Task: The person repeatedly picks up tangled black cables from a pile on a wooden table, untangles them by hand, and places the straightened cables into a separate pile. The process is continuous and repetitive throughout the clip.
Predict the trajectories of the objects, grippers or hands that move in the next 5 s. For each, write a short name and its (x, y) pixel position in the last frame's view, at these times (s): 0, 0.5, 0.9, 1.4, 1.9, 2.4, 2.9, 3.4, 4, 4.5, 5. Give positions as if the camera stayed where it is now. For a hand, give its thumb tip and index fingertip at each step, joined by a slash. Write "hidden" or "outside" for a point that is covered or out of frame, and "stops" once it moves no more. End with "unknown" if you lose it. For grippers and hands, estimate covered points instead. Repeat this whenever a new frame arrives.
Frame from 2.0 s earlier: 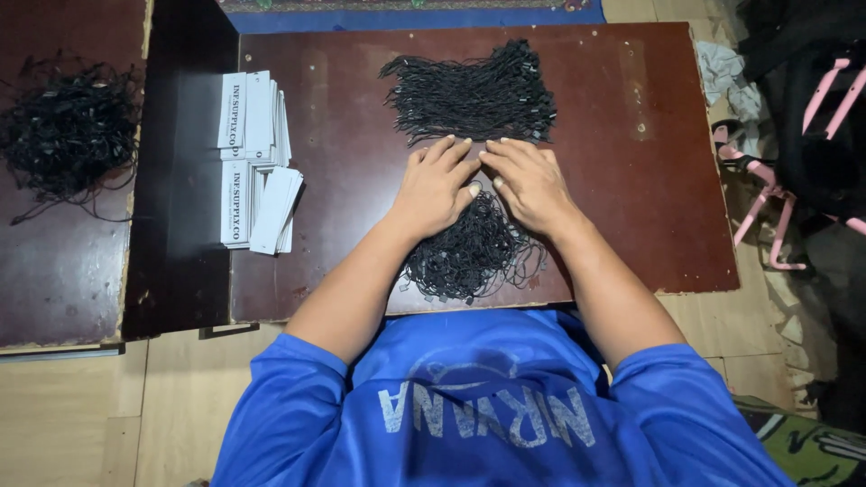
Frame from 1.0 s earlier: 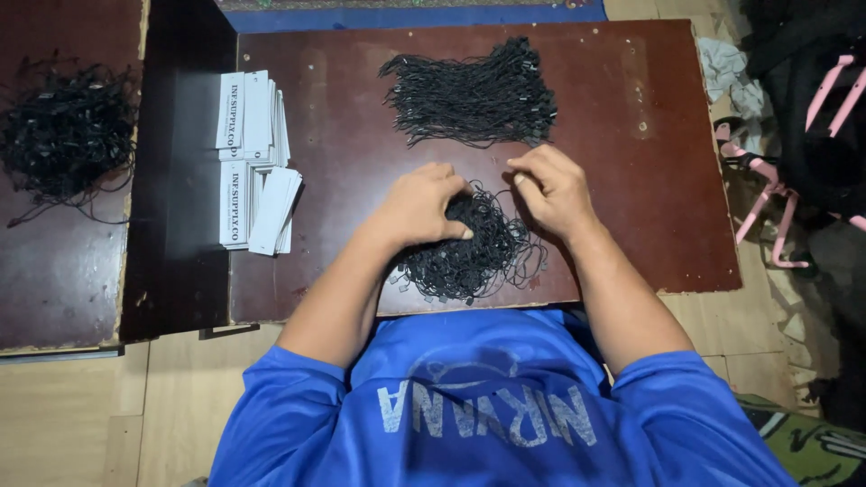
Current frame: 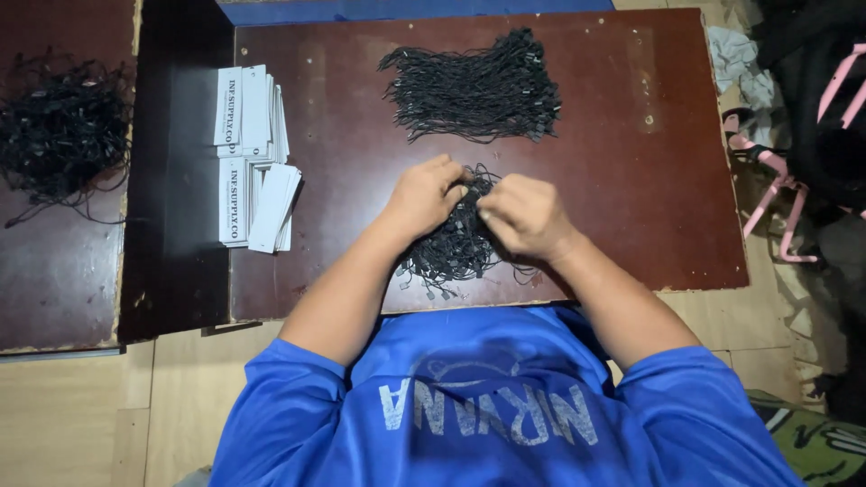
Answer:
thin black cable: hidden hidden (495, 184) (516, 179) (515, 181) (510, 172) (496, 182) (505, 165) (477, 151) stops
left hand: (465, 190)/(465, 181) (463, 186)/(470, 175) (478, 210)/(478, 188) (488, 220)/(472, 212) (495, 223)/(488, 219) (475, 199)/(478, 201) (496, 215)/(495, 151) (475, 186)/(482, 186) (418, 155)/(409, 153) (412, 160)/(406, 158) (406, 168)/(408, 163)
right hand: (481, 211)/(477, 209) (468, 219)/(471, 221) (506, 177)/(505, 173) (543, 151)/(539, 147) (533, 162)/(529, 156) (547, 150)/(545, 145) (515, 178)/(508, 180) (549, 150)/(546, 146) (542, 152)/(539, 145) (543, 156)/(537, 150) (550, 160)/(537, 159)

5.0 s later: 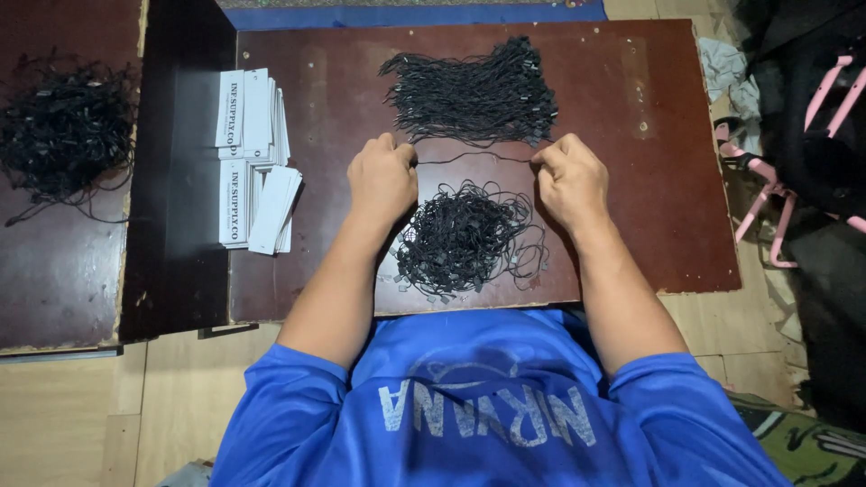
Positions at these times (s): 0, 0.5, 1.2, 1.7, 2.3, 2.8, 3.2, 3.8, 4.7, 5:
thin black cable: (475, 154) (475, 155) (476, 152) (475, 150) (481, 145) (482, 144) (484, 139) hidden hidden hidden
left hand: (406, 171)/(408, 166) (405, 169)/(409, 164) (449, 185)/(458, 173) (449, 185)/(460, 173) (434, 168)/(438, 164) (482, 192)/(484, 172) (490, 195)/(483, 161) (471, 183)/(463, 161) (489, 191)/(478, 157) (469, 178)/(457, 153)
right hand: (548, 164)/(535, 164) (549, 163)/(538, 162) (513, 177)/(501, 172) (490, 186)/(474, 170) (557, 160)/(542, 157) (545, 166)/(535, 157) (543, 166)/(533, 155) (536, 166)/(521, 158) (499, 175)/(487, 158) (511, 173)/(503, 162)

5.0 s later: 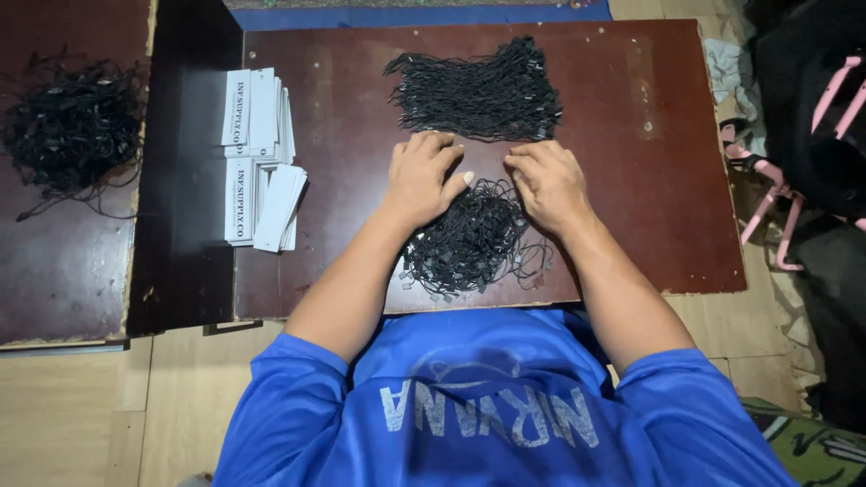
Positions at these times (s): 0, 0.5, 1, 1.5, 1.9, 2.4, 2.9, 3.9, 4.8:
left hand: (473, 178)/(461, 153) (444, 165)/(452, 152) (467, 206)/(461, 195) (464, 187)/(456, 184) (487, 204)/(499, 175) (478, 188)/(486, 173) (497, 207)/(494, 191) (481, 185)/(484, 193) (478, 186)/(477, 193)
right hand: (515, 172)/(507, 162) (533, 165)/(521, 158) (512, 204)/(515, 196) (506, 199)/(520, 194) (494, 196)/(491, 190) (499, 199)/(494, 192) (499, 199)/(499, 190) (502, 194)/(500, 185) (520, 168)/(516, 174)

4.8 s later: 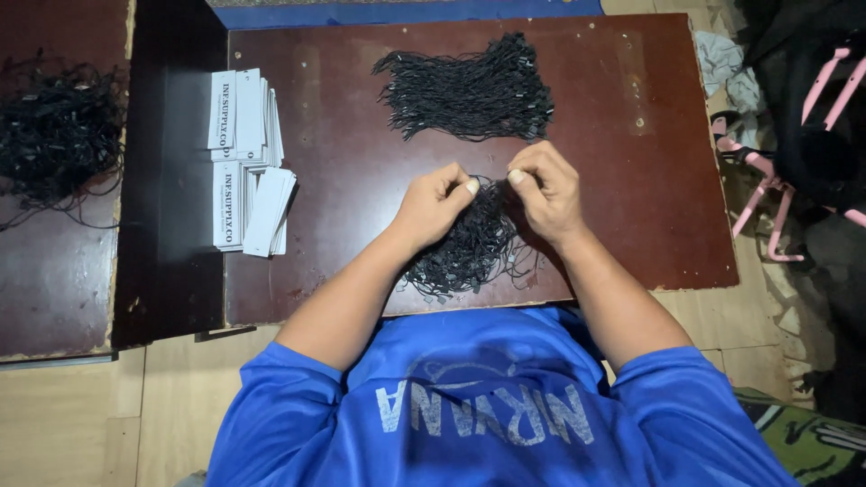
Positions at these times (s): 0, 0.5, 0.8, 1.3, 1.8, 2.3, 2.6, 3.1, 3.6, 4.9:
thin black cable: (492, 181) (502, 181) (497, 186) (485, 193) (485, 186) (500, 183) (495, 185) (493, 183) (501, 152) (476, 159)
left hand: (473, 186)/(471, 192) (494, 210)/(488, 214) (493, 212)/(490, 182) (498, 218)/(488, 219) (494, 214)/(493, 150) (488, 201)/(491, 204) (481, 192)/(491, 191) (483, 199)/(490, 201) (454, 166)/(461, 166) (432, 174)/(431, 174)
right hand: (514, 167)/(510, 173) (529, 159)/(523, 164) (514, 174)/(517, 165) (487, 194)/(488, 192) (489, 192)/(489, 192) (524, 164)/(516, 162) (519, 169)/(511, 158) (514, 171)/(506, 173) (577, 137)/(572, 136) (521, 171)/(517, 170)

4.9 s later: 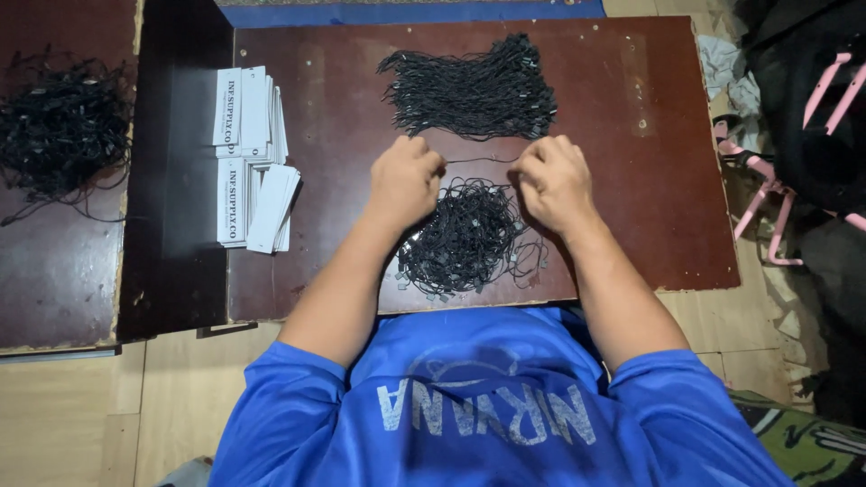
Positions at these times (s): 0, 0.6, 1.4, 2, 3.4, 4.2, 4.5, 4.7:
thin black cable: (479, 160) (478, 149) (480, 144) (481, 138) (483, 140) hidden hidden hidden
left hand: (435, 173)/(434, 174) (432, 163)/(435, 151) (470, 186)/(470, 166) (477, 183)/(479, 160) (475, 185)/(474, 159) (463, 204)/(461, 195) (486, 197)/(486, 169) (494, 208)/(495, 182)
right hand: (523, 171)/(519, 171) (536, 155)/(530, 143) (542, 157)/(530, 151) (500, 175)/(487, 155) (512, 174)/(498, 159) (491, 200)/(505, 197) (504, 183)/(501, 185) (500, 194)/(498, 193)

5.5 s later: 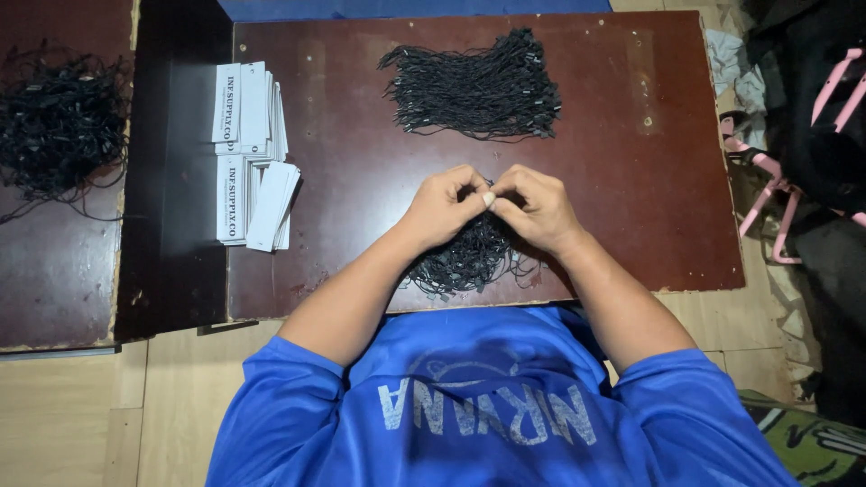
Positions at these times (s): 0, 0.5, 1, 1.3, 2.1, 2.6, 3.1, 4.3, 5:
thin black cable: (490, 189) (482, 183) (487, 178) (484, 187) (514, 184) (510, 145) (481, 154) (480, 146) (479, 146)
left hand: (489, 199)/(484, 198) (467, 174)/(465, 180) (464, 167)/(465, 171) (475, 180)/(472, 181) (492, 197)/(496, 197) (446, 158)/(444, 158) (424, 159)/(414, 157) (406, 151)/(409, 147) (411, 164)/(411, 165)
right hand: (490, 197)/(491, 194) (495, 193)/(494, 193) (512, 172)/(512, 164) (495, 189)/(494, 181) (540, 156)/(547, 157) (585, 131)/(589, 132) (544, 157)/(548, 155) (563, 149)/(561, 142) (557, 160)/(547, 163)

